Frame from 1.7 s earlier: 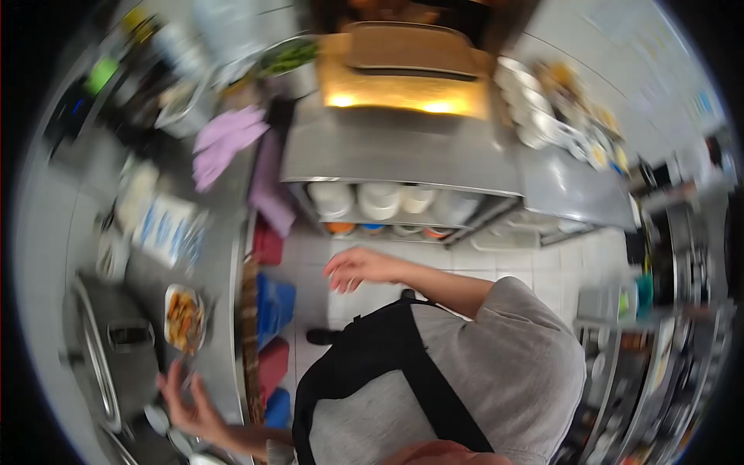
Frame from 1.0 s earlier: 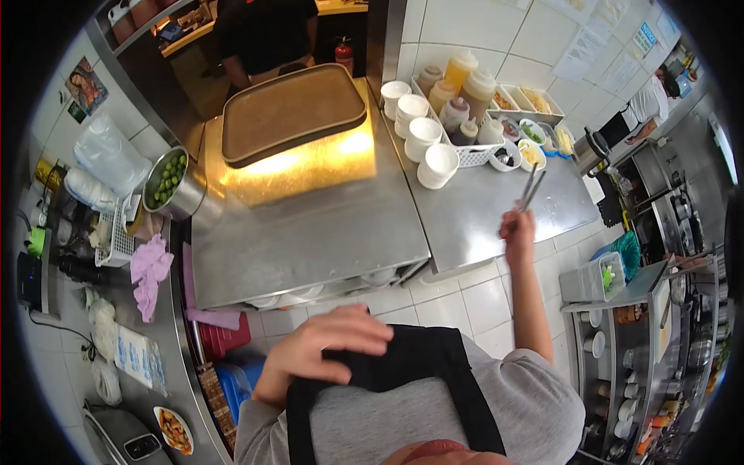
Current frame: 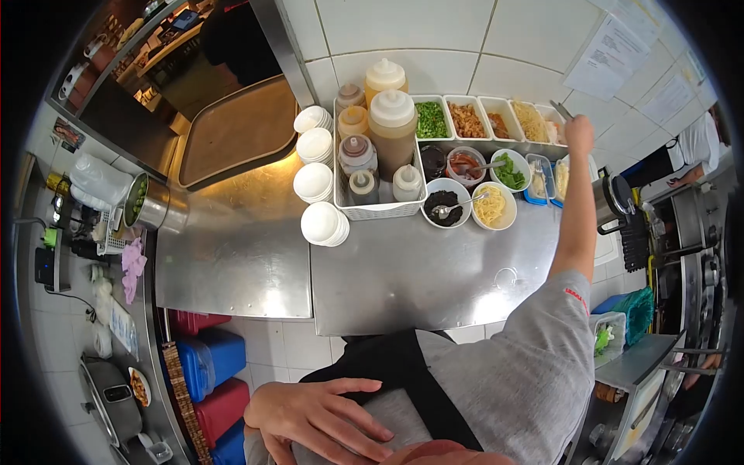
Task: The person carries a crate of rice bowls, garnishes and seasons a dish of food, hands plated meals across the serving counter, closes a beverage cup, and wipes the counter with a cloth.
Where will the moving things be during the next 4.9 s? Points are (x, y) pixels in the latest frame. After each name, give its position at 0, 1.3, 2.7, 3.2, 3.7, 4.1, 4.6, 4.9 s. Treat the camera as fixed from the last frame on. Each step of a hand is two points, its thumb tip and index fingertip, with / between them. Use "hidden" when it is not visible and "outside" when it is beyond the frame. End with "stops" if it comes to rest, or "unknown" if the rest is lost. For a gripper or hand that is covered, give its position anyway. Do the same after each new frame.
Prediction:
metal tongs: hidden hidden hidden hidden hidden (133, 447) (126, 325) (147, 311)
left hand: outside/(352, 462) outside outside outside outside (132, 454)/(129, 456) (134, 345)/(124, 338) (146, 351)/(140, 345)
right hand: (571, 118)/(572, 123) (156, 384)/(144, 377) (112, 330)/(109, 327) (128, 304)/(124, 299) (129, 319)/(125, 315) (134, 357)/(135, 358) (131, 328)/(133, 335) (151, 319)/(154, 321)

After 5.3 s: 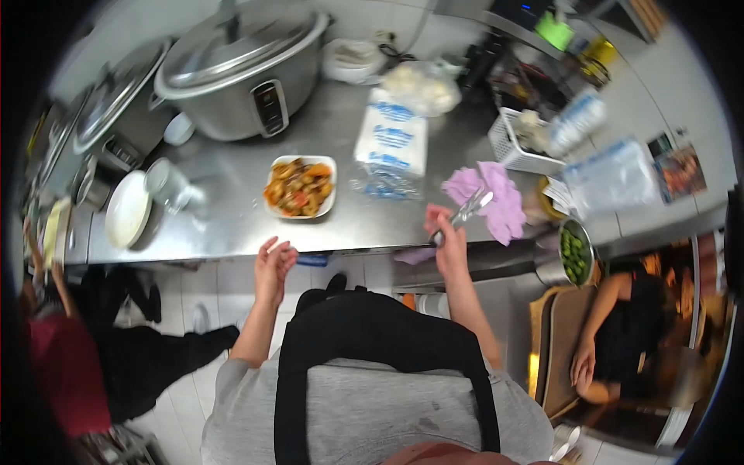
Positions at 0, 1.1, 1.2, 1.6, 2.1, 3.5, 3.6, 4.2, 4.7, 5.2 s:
white square bowl of stir-fry: (300, 187) (339, 191) (356, 192) (384, 185) stops
metal tongs: (463, 216) (445, 181) (429, 185) (381, 213) (382, 206) (385, 194) (389, 195) (410, 191) (429, 204) (421, 204)
flat pack of plastic bags with blue print: (392, 142) (428, 140) stops
left hand: (280, 246)/(278, 238) (306, 212)/(303, 192) (326, 214)/(323, 192) (349, 222)/(334, 205) (331, 231)/(318, 212) unknown
right hand: (440, 215)/(435, 210) (427, 196)/(434, 191) (423, 200)/(428, 195) (391, 226)/(397, 219) (396, 218)/(405, 218) (402, 207)/(408, 203) (407, 206)/(413, 200) (418, 199)/(422, 197) (443, 214)/(448, 208) (438, 213)/(443, 211)

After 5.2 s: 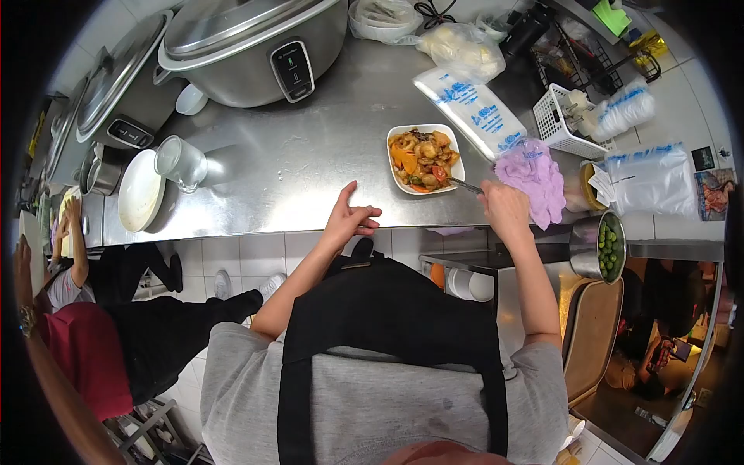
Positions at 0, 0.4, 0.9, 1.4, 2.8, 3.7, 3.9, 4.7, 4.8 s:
metal tongs: (466, 186) (477, 172) (445, 188) (399, 137) (445, 154) (482, 167) (457, 191) (86, 161) (81, 182)
right hand: (484, 197)/(489, 196) (495, 185)/(501, 181) (464, 198)/(469, 192) (422, 129)/(420, 130) (462, 164)/(472, 160) (483, 174)/(470, 168) (462, 199)/(450, 189) (510, 188)/(513, 175) (516, 186)/(522, 174)

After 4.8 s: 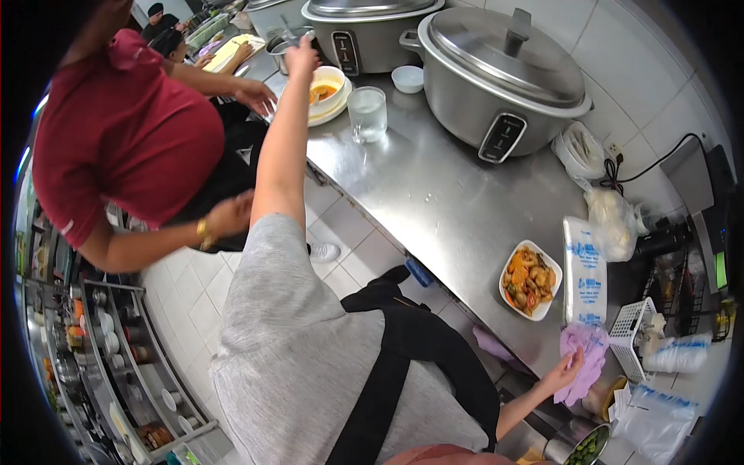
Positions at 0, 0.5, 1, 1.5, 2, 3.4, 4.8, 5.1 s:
white square bowl of stir-fry: (530, 280) (530, 280) (530, 280) (530, 280) (530, 280) hidden (532, 284) (526, 352)
pink cloth: (584, 364) (584, 364) (584, 364) (584, 364) (584, 364) (584, 364) (596, 405) outside
left hand: (306, 35)/(312, 49) (285, 53)/(282, 52) (308, 27)/(304, 26) (526, 83)/(537, 75) outside (557, 376)/(546, 372) (502, 286)/(510, 266) (502, 339)/(519, 323)
right hand: (569, 352)/(579, 347) (562, 368)/(572, 371) (542, 382)/(552, 385) (539, 460)/(547, 460) outside (525, 430)/(533, 428) (597, 430)/(596, 423) outside

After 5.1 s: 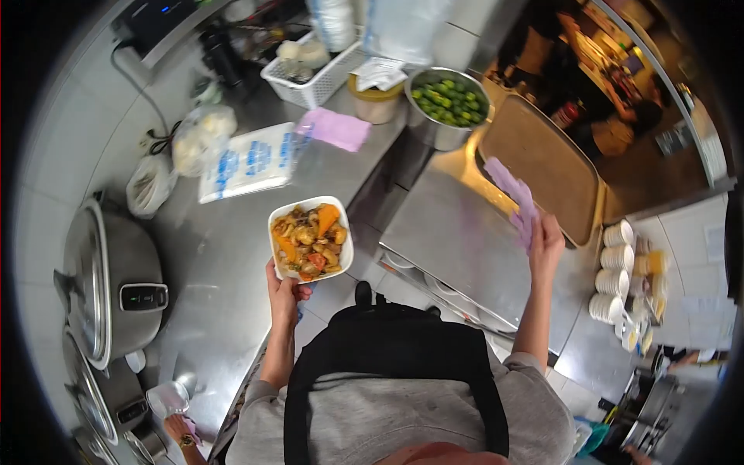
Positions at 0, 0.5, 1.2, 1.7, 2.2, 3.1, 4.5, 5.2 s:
white square bowl of stir-fry: (310, 239) (481, 230) (511, 233) (511, 233) (511, 233) (502, 227) (481, 229) (482, 226)
pink cloth: (514, 200) (534, 276) (554, 296) (578, 322) (576, 299) (582, 292) (538, 252) (533, 249)
left hand: (294, 279)/(281, 257) (454, 238)/(448, 214) (560, 285)/(563, 271) (568, 320)/(566, 313) (554, 296)/(552, 287) (483, 249)/(477, 243) (459, 194)/(464, 192) (454, 196)/(457, 193)
right hand: (536, 218)/(535, 212) (548, 275)/(555, 268) (556, 279)/(560, 273) (593, 314)/(599, 311) (599, 292)/(607, 284) (610, 270)/(609, 272) (518, 235)/(509, 228) (529, 258)/(535, 253)

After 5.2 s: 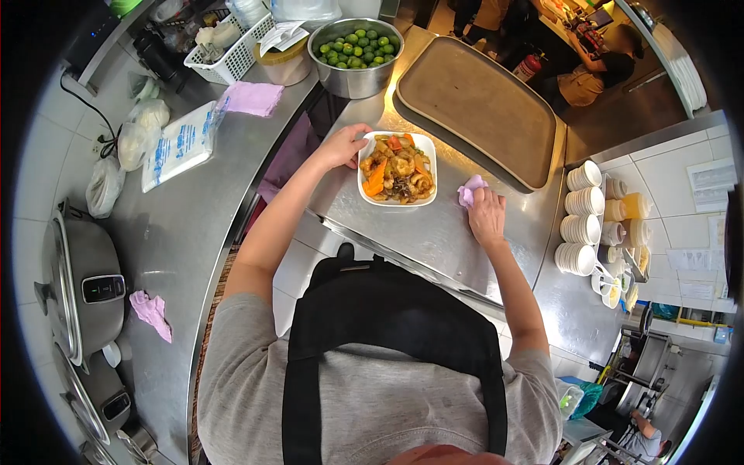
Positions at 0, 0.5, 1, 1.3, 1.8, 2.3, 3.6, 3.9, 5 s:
white square bowl of stir-fry: (398, 169) (398, 168) (399, 167) (400, 167) (403, 166) (410, 180) (414, 180) stops
pink cloth: (472, 192) (452, 190) (464, 194) (475, 196) (459, 169) (458, 169) (465, 205) (472, 188) (466, 184)
left hand: (367, 141)/(372, 137) (367, 141)/(372, 138) (365, 144)/(368, 139) (366, 145)/(367, 140) (371, 140)/(375, 137) (387, 147)/(395, 141) (385, 151)/(393, 141) (383, 152)/(388, 142) (382, 157)/(388, 146)
right hand: (470, 203)/(476, 196) (446, 167)/(435, 162) (471, 180)/(468, 180) (473, 206)/(483, 193) (475, 157)/(476, 149) (468, 158)/(461, 151) (471, 215)/(473, 200) (475, 202)/(482, 192) (474, 189)/(474, 174)

